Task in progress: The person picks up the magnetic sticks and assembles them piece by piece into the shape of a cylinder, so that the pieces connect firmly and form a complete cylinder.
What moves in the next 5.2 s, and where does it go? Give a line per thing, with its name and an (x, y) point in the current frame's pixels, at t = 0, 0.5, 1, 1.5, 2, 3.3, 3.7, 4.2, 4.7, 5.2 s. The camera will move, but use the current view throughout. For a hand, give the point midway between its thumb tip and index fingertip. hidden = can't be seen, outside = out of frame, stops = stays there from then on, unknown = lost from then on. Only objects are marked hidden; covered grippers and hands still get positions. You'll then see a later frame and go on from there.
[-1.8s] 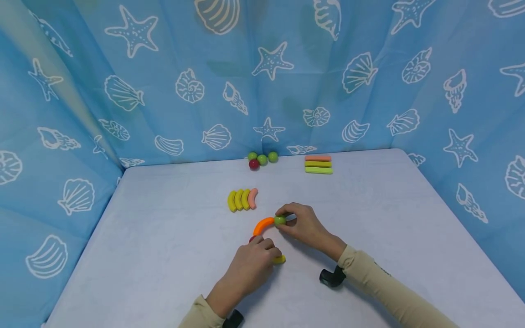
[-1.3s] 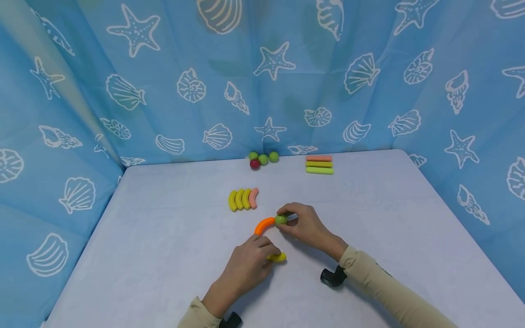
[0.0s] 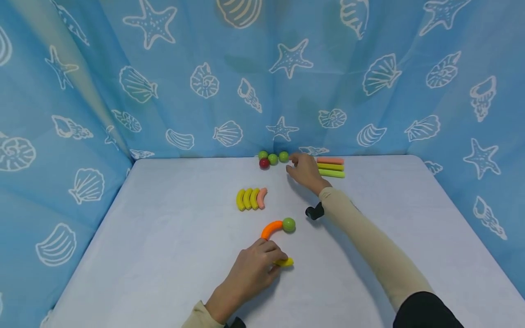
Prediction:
green magnetic ball: (284, 157) (284, 156) (283, 157) (288, 160) (297, 165) (314, 202) (317, 214) (313, 232) (307, 249) (303, 254)
right hand: (291, 163) (285, 157) (283, 159) (287, 161) (295, 165) (314, 202) (315, 214) (313, 230) (308, 246) (305, 250)

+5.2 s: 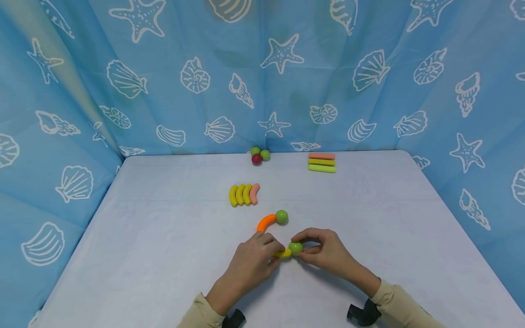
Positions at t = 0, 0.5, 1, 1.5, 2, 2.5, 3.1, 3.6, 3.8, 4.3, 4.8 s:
orange curved magnetic stick: (266, 221) (266, 221) (266, 221) (265, 221) (260, 227) (260, 237) (275, 261) (270, 260) (270, 260) (274, 263) (286, 262)
green magnetic ball: (281, 217) (281, 217) (283, 218) (282, 218) (270, 218) (264, 225) (261, 239) (261, 238) (261, 240) (261, 245) (266, 253)
red magnetic ball: hidden (260, 240) (258, 240) (258, 240) (264, 250) (275, 258) (289, 264) (289, 264) (289, 264) (294, 262) (302, 250)
yellow curved magnetic stick: (282, 254) (277, 255) (275, 255) (275, 255) (284, 254) (294, 252) (299, 253) (300, 248) (301, 248) (300, 243) (296, 230)
green magnetic ball: (295, 248) (296, 249) (294, 251) (294, 251) (297, 239) (297, 233) (293, 229) (293, 229) (293, 229) (289, 228) (280, 223)
left hand: (285, 251) (268, 236) (266, 236) (266, 237) (268, 250) (277, 259) (286, 260) (265, 232) (268, 234) (266, 240) (271, 251)
right hand: (297, 245) (298, 247) (295, 248) (295, 248) (299, 238) (299, 230) (292, 224) (306, 238) (305, 241) (303, 235) (299, 221)

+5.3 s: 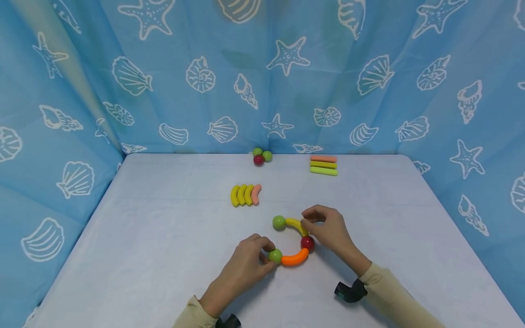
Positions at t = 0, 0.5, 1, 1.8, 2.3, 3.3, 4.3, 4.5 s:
yellow curved magnetic stick: (234, 196) (234, 196) (234, 196) (234, 196) (236, 197) (231, 199) (248, 216) (253, 220)
left hand: (280, 254) (284, 253) (270, 239) (235, 193) (240, 189) (240, 192) (255, 208) (260, 212)
right hand: (305, 217) (313, 239) (309, 233) stops

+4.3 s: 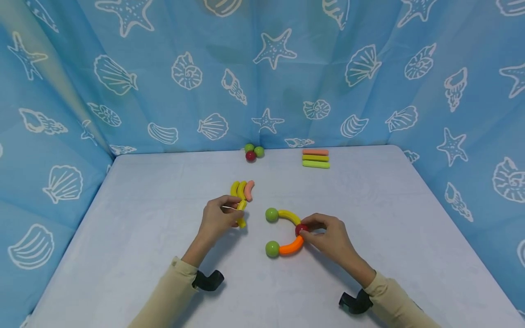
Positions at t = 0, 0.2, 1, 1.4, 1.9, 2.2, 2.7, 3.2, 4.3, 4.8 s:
orange curved magnetic stick: (293, 247) (293, 247) (293, 247) (293, 247) (293, 247) (293, 247) (292, 250) (280, 250) stops
green magnetic ball: (272, 249) (272, 249) (272, 249) (272, 249) (272, 249) (272, 249) (271, 250) (260, 245) (259, 242) (258, 240)
red magnetic ball: (302, 231) (302, 230) (302, 230) (301, 232) (302, 232) (301, 232) (301, 232) (295, 239) stops
yellow curved magnetic stick: (240, 213) (245, 217) (260, 228) (262, 232) (263, 233) (262, 233) (262, 232) (259, 224) (260, 221) (259, 220)
left hand: (247, 205) (253, 208) (266, 220) (268, 223) (269, 224) (268, 224) (268, 223) (266, 217) (261, 229) (265, 238)
right hand: (303, 226) (303, 226) (303, 226) (303, 227) (303, 228) (303, 228) (303, 229) (299, 236) stops

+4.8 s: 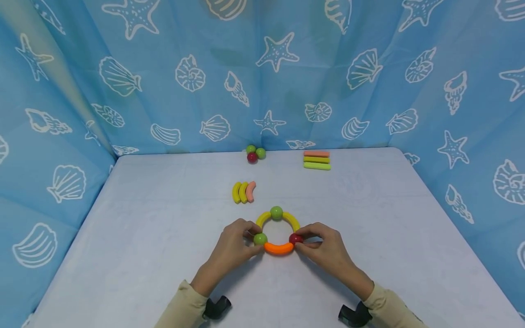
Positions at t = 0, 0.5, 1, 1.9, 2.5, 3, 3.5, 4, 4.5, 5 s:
light green straight magnetic stick: (317, 166) (317, 166) (317, 166) (317, 166) (311, 166) (311, 169) (307, 169) (298, 180) (286, 189) (280, 195)
right hand: (298, 237) (305, 221) (314, 192) (317, 171) (314, 167) (314, 166) (309, 169) (300, 178) (289, 188) (282, 193)

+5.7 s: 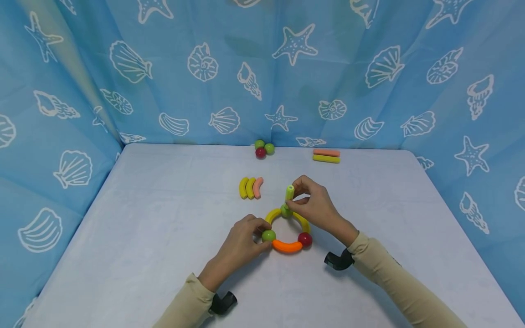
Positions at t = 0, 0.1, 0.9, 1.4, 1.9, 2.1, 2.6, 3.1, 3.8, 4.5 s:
right hand: (292, 195) (292, 196) (293, 196) (293, 197) (294, 197) (294, 197) (297, 199) (314, 180) (322, 164) (322, 159)

